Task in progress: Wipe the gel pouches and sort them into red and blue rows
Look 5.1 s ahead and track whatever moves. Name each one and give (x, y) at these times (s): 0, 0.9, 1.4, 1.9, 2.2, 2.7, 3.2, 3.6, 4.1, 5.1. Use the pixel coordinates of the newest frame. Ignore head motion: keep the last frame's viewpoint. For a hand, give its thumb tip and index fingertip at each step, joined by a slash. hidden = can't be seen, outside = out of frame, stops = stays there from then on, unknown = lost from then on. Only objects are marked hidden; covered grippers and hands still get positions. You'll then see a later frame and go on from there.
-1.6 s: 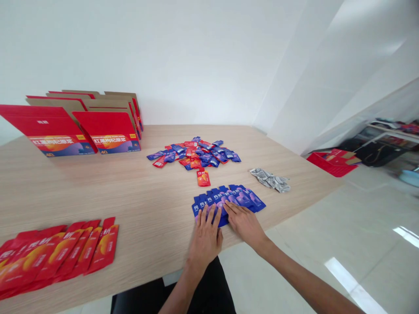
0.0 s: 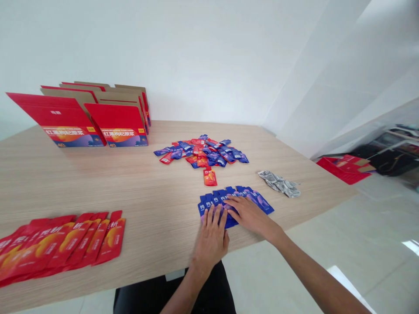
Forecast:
blue gel pouch: hidden hidden (217, 160) (230, 160) (236, 166) (232, 170) (245, 197) stops
blue gel pouch: hidden hidden hidden hidden hidden (228, 168) (235, 192) (233, 197) stops
left hand: (224, 231)/(226, 210) (214, 217)/(218, 221) (216, 217)/(220, 223) (217, 218)/(219, 224) (217, 217)/(220, 223) (223, 224)/(227, 220) (227, 230)/(235, 214) stops

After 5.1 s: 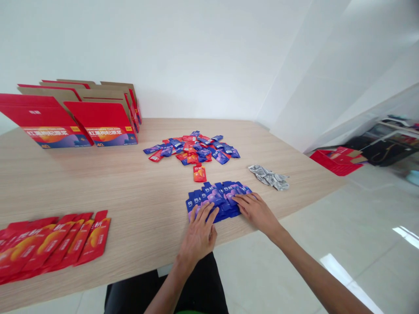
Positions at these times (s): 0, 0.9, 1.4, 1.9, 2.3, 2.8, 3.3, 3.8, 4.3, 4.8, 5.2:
blue gel pouch: (209, 194) (210, 189) (210, 190) (209, 190) (209, 188) (186, 188) (173, 195) (173, 192) (173, 192) (173, 190) (174, 208)
blue gel pouch: (230, 193) (229, 192) (230, 193) (230, 192) (226, 184) (223, 178) (221, 173) (220, 172) (217, 169) stops
blue gel pouch: (221, 193) (221, 193) (221, 193) (221, 193) (219, 190) (217, 186) (212, 178) (211, 174) (208, 171) stops
left hand: (211, 225)/(220, 208) (219, 203)/(221, 196) (218, 205)/(223, 197) (215, 200)/(219, 201) (209, 195)/(214, 198) (180, 193)/(183, 191) (172, 204)/(176, 201) (171, 207)/(178, 200) (170, 210)/(179, 200) (173, 211)/(181, 201) (178, 231)/(183, 220)
right hand: (239, 204)/(230, 199) (238, 205)/(230, 199) (239, 204)/(230, 199) (240, 204)/(231, 198) (240, 201)/(232, 194) (227, 194)/(222, 188) (220, 188)/(217, 185) (220, 181)/(217, 174) (213, 179)/(212, 171) (234, 175)/(231, 171) (219, 170)/(218, 166)

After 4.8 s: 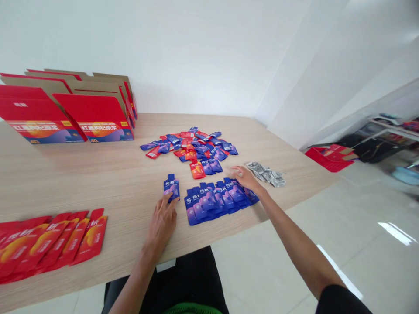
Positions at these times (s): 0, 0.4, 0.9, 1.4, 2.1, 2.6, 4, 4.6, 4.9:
blue gel pouch: (172, 188) (172, 206) (184, 210) (184, 209) (183, 208) stops
blue gel pouch: (215, 165) (216, 165) (215, 164) (218, 182) (192, 200) (191, 199) (191, 205) stops
left hand: (172, 209)/(180, 198) (177, 228)/(182, 217) (183, 229)/(190, 218) (183, 227)/(187, 213) (182, 227)/(184, 210) (184, 226)/(185, 209) (188, 226)/(188, 209) stops
right hand: (233, 173)/(230, 168) (218, 167)/(217, 163) (213, 170)/(217, 164) (215, 187)/(220, 176) (184, 214)/(189, 205) (187, 208)/(192, 200) (206, 202)/(208, 195) (212, 199)/(213, 193) (236, 192)/(240, 186)

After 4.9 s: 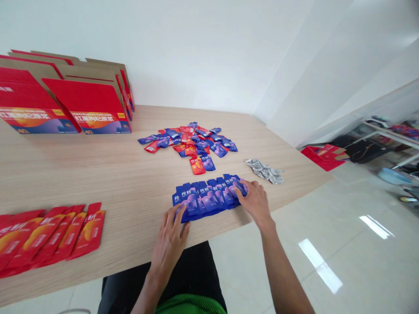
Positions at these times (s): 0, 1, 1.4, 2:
blue gel pouch: (208, 162) (208, 162) (206, 163) (202, 151)
left hand: (187, 221)/(187, 204) (186, 222)/(186, 204) (180, 227)/(179, 207) (172, 229)/(170, 207)
right hand: (236, 187)/(239, 182) (235, 194)/(238, 187) (205, 172)/(206, 168) (191, 168)/(203, 156)

